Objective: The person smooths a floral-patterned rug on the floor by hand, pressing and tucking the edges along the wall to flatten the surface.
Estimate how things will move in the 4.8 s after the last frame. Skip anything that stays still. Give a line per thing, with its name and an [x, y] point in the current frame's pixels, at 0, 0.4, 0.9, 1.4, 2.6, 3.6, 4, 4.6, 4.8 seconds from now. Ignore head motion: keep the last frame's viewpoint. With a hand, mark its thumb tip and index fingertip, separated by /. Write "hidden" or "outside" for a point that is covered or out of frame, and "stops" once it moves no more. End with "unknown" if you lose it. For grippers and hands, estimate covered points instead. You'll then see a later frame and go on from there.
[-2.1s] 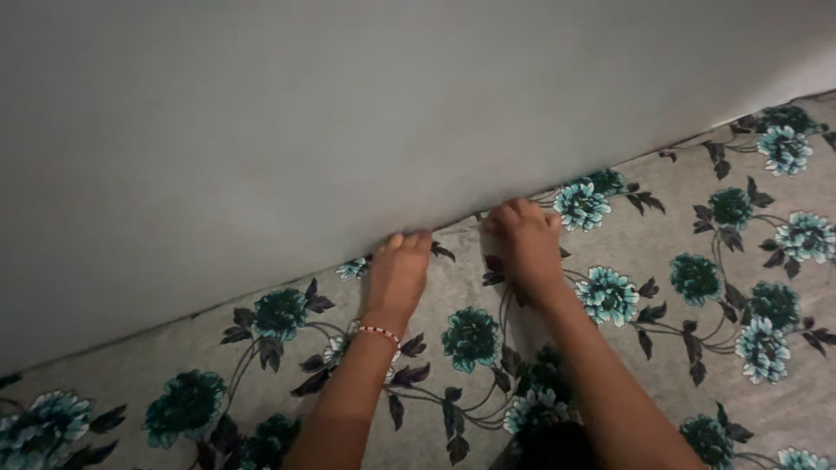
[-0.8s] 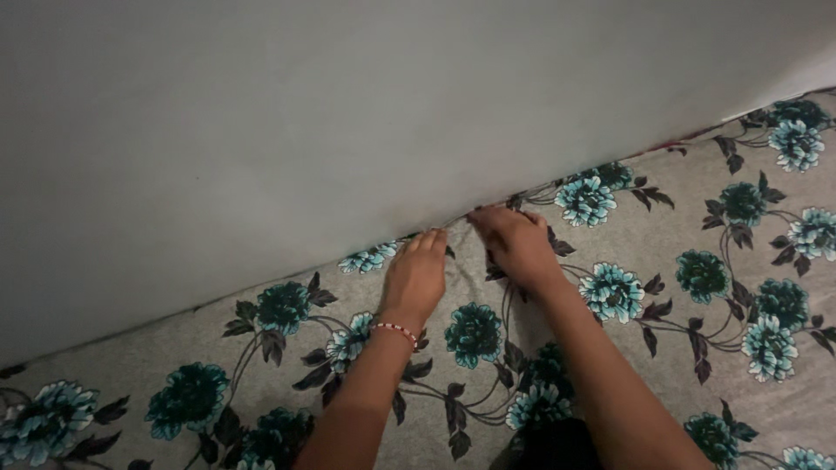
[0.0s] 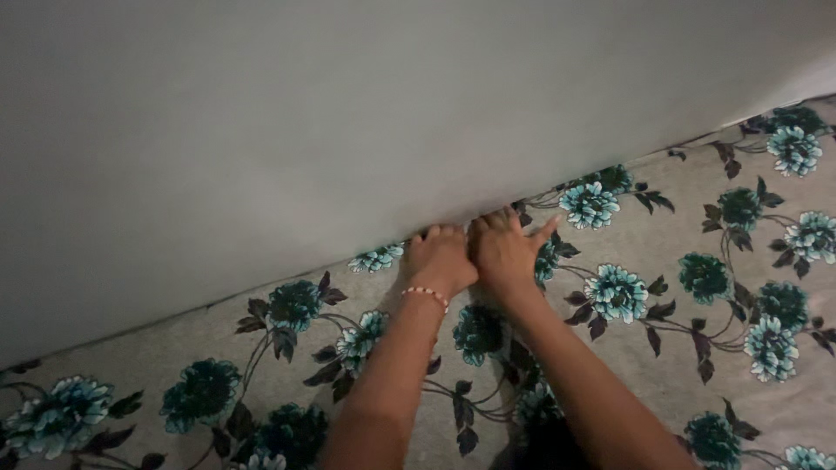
grey floral-patterned rug: [615, 292] [617, 294] [616, 293] [616, 293] [584, 308] [603, 295] [610, 292] [615, 287] [613, 286]
left hand: [463, 260]/[456, 234] [458, 268]/[453, 231] [454, 265]/[431, 239] [456, 264]/[437, 236] [475, 293]/[446, 251] [574, 258]/[536, 204] [565, 236]/[534, 198] stops
right hand: [477, 239]/[479, 224] [474, 236]/[471, 221] [469, 242]/[475, 229] [459, 247]/[463, 229] [589, 283]/[590, 240] [595, 267]/[604, 223] [578, 222]/[582, 189] [582, 201]/[577, 184] [576, 200]/[574, 188]

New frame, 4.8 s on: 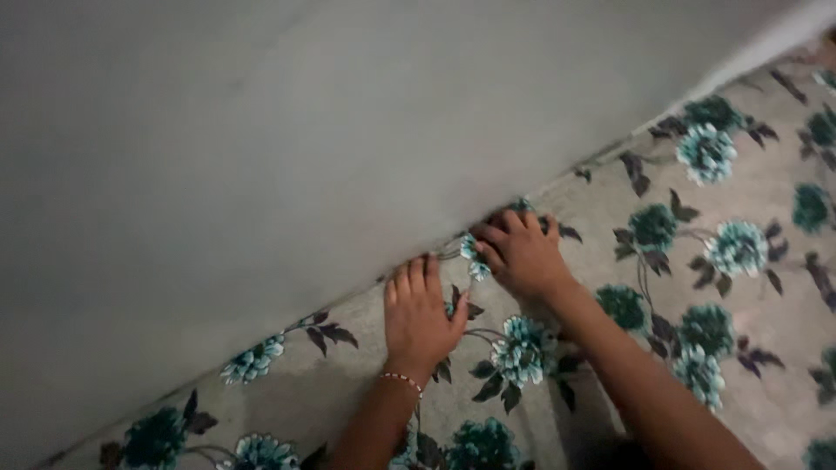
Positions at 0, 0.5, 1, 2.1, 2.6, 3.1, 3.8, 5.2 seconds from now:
left hand: [464, 296]/[429, 255] [473, 278]/[437, 254] [476, 280]/[441, 253] [467, 277]/[434, 251] [438, 291]/[407, 273] [432, 287]/[406, 275] stops
right hand: [479, 249]/[479, 231] [489, 258]/[482, 234] [481, 248]/[475, 232] [461, 258]/[460, 244] [461, 257]/[458, 245] [500, 256]/[491, 236] [494, 239]/[507, 219] [567, 209]/[561, 187]

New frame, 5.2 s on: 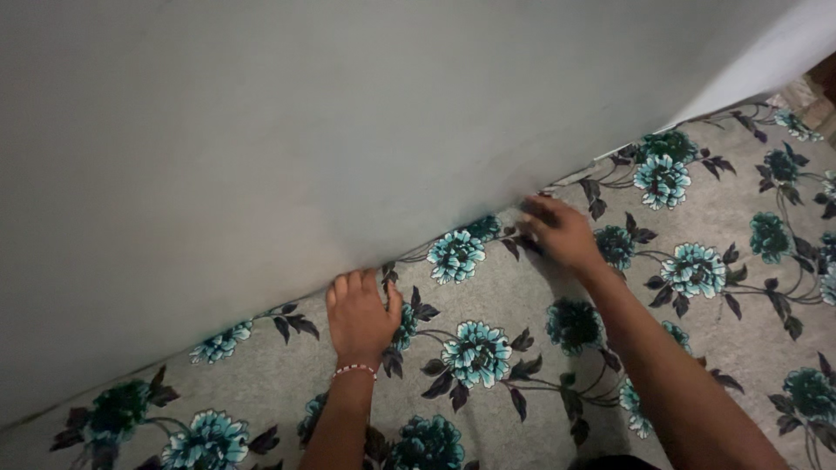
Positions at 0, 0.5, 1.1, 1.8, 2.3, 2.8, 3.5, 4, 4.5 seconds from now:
left hand: [391, 284]/[371, 269] [392, 284]/[373, 270] [393, 289]/[362, 267] [481, 261]/[452, 229] [470, 259]/[452, 229] stops
right hand: [525, 219]/[522, 200] [486, 239]/[500, 214] [483, 236]/[497, 215] [491, 231]/[505, 211] [515, 247]/[524, 209] [558, 197]/[557, 184] [557, 192]/[559, 186] [537, 210]/[536, 195] [534, 204]/[536, 197]

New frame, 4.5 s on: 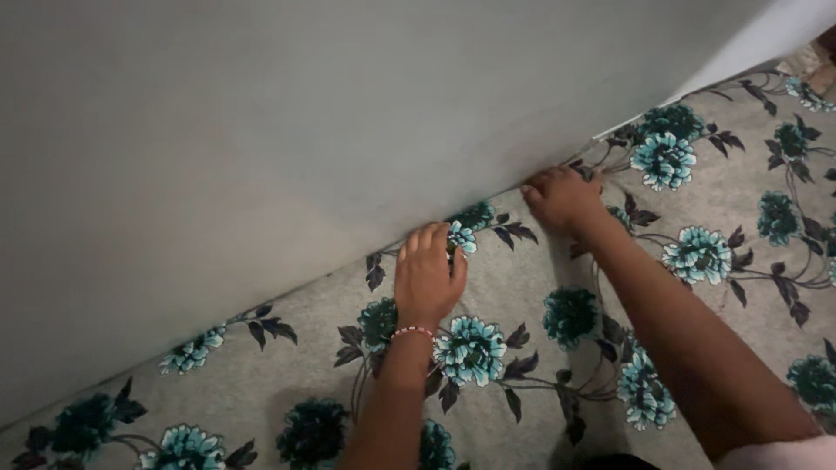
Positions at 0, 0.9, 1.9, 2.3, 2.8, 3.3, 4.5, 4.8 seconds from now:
grey floral-patterned rug: [469, 350] [472, 349] [472, 350] [471, 350] [473, 353] [471, 351] [495, 356] [479, 342]
right hand: [529, 189]/[531, 181] [502, 209]/[497, 198] [513, 237]/[515, 210] [523, 234]/[527, 188] [554, 208]/[578, 164] [570, 191]/[594, 160] [569, 178]/[577, 164] [596, 173]/[588, 158]

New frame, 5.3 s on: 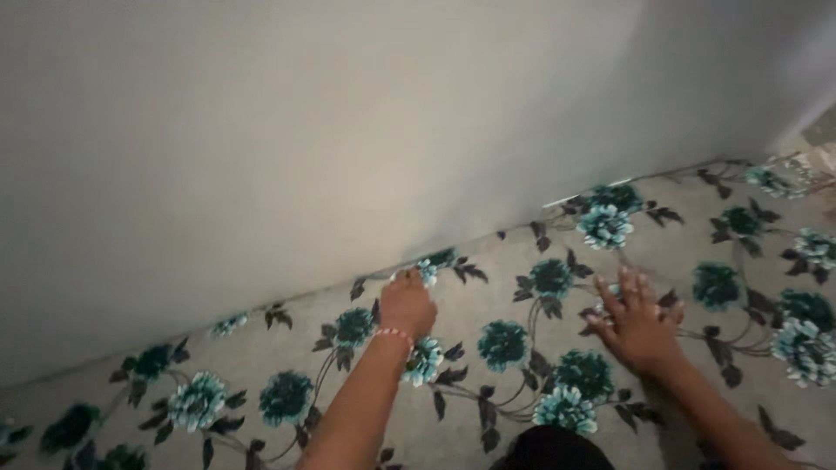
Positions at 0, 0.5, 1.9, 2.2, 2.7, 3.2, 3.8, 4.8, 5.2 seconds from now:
grey floral-patterned rug: [425, 360] [425, 360] [579, 352] [575, 355] [579, 353] [583, 358] [577, 357] stops
left hand: [427, 303]/[413, 276] [439, 329]/[433, 298] [555, 272]/[517, 228] [557, 271]/[518, 227] [557, 269]/[518, 224] [556, 271]/[520, 227] [557, 274]/[528, 223] [552, 271]/[518, 226] [554, 285]/[512, 227]
right hand: [592, 321]/[602, 279] [581, 313]/[592, 273] [577, 234]/[586, 208] [577, 213]/[580, 204] [578, 217]/[579, 205] [576, 222]/[577, 213] [557, 234]/[557, 221] stops

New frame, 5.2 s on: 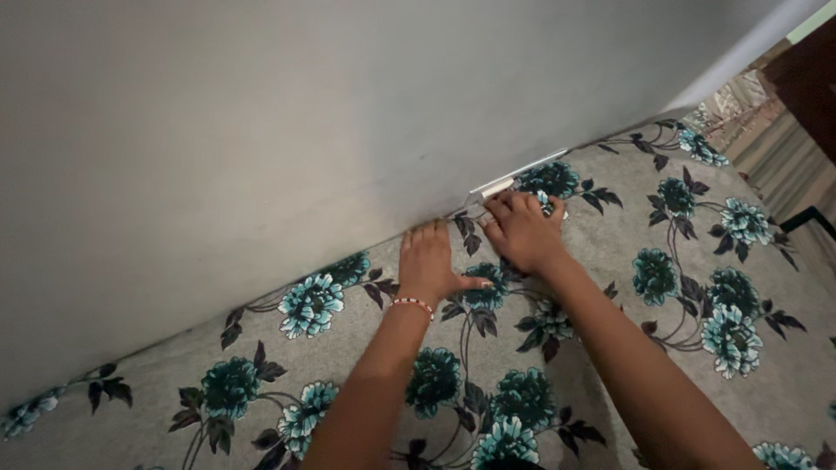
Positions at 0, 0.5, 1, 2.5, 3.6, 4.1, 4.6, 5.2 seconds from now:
left hand: [489, 288]/[436, 215] [488, 288]/[436, 216] [490, 290]/[436, 218] [490, 288]/[437, 213] [479, 265]/[437, 215] [425, 260]/[412, 235] [419, 261]/[402, 241] [405, 303]/[392, 269]
right hand: [487, 225]/[490, 202] [537, 220]/[548, 187] [523, 207]/[522, 182] [543, 167]/[572, 149] [553, 258]/[569, 208] [465, 268]/[472, 229] [430, 245]/[444, 215] [526, 306]/[539, 252]

